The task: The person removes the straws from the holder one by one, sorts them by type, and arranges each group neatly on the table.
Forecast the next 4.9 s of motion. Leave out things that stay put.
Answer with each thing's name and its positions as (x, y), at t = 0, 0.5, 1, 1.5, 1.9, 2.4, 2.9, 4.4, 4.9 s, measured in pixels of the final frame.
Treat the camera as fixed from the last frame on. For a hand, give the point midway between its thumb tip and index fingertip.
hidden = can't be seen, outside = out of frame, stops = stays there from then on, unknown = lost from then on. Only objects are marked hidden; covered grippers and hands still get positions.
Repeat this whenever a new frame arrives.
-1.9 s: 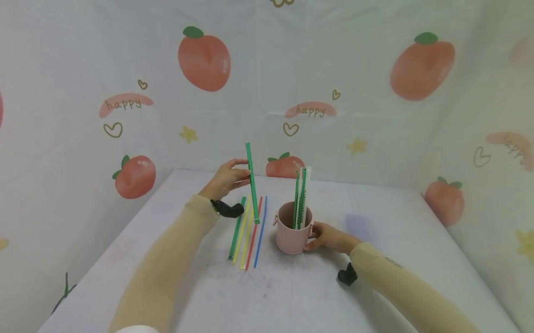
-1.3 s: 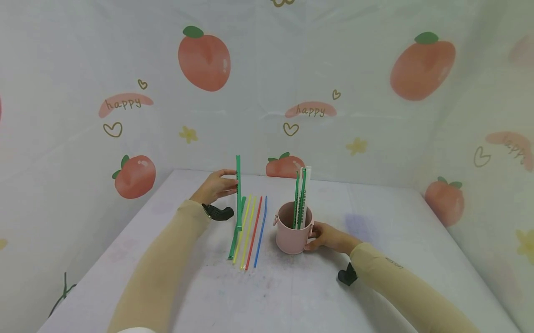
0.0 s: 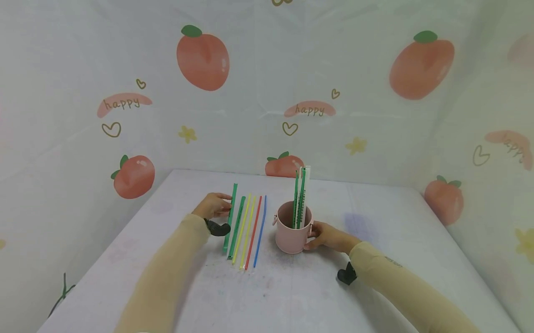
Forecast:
green wrapped straw: (230, 216) (229, 222) (230, 223) (232, 224) (231, 224) (231, 224) (231, 224) (231, 225) (229, 231)

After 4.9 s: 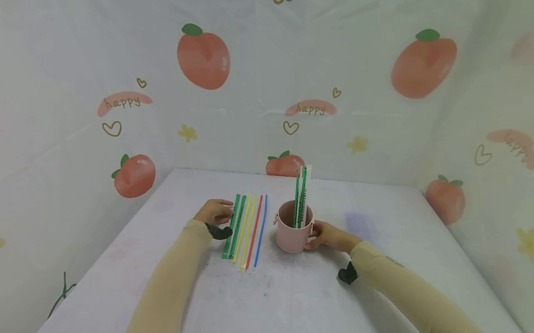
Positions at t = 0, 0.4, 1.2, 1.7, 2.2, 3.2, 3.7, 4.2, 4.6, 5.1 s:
left hand: (229, 210) (231, 200) (259, 178) (280, 183) (287, 187) (296, 195) (296, 196) (294, 194) (293, 191) (290, 185)

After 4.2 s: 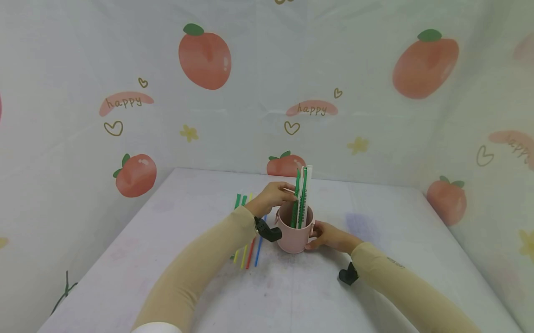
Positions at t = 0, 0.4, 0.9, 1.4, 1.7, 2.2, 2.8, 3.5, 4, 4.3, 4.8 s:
green wrapped straw: (295, 202) (294, 200) (292, 197) (290, 190) (287, 186) (275, 178) (249, 178) (233, 193) (227, 208) (227, 216) (225, 223)
left hand: (295, 194) (293, 191) (291, 185) (286, 173) (281, 167) (269, 156) (243, 157) (229, 176) (225, 191) (224, 199) (224, 208)

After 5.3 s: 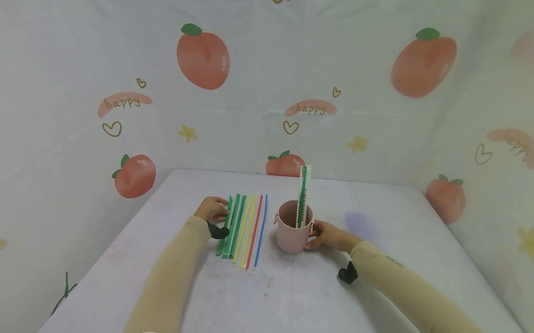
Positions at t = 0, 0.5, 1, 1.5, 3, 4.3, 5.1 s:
green wrapped straw: (225, 225) (226, 225) (225, 224) (225, 225) (224, 225) (230, 202) (230, 202)
left hand: (225, 210) (225, 210) (224, 210) (224, 211) (223, 210) (239, 186) (276, 179)

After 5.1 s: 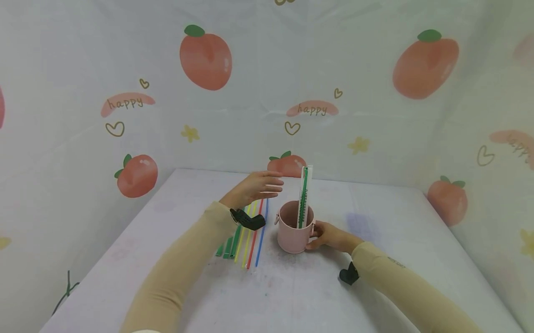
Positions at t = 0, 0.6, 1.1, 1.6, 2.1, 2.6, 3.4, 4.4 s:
left hand: (278, 179) (294, 186) (299, 189) (299, 191) (303, 197) (305, 200) (304, 199) (303, 188)

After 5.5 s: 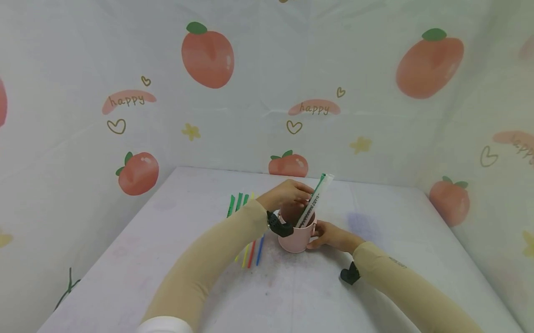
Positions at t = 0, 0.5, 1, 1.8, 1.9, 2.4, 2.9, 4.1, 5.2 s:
green wrapped straw: (310, 202) (309, 202) (310, 202) (301, 197) (300, 195) (294, 189) (291, 182) (258, 177) (233, 199)
left hand: (311, 196) (312, 197) (312, 197) (303, 190) (302, 188) (295, 178) (288, 165) (254, 156) (228, 181)

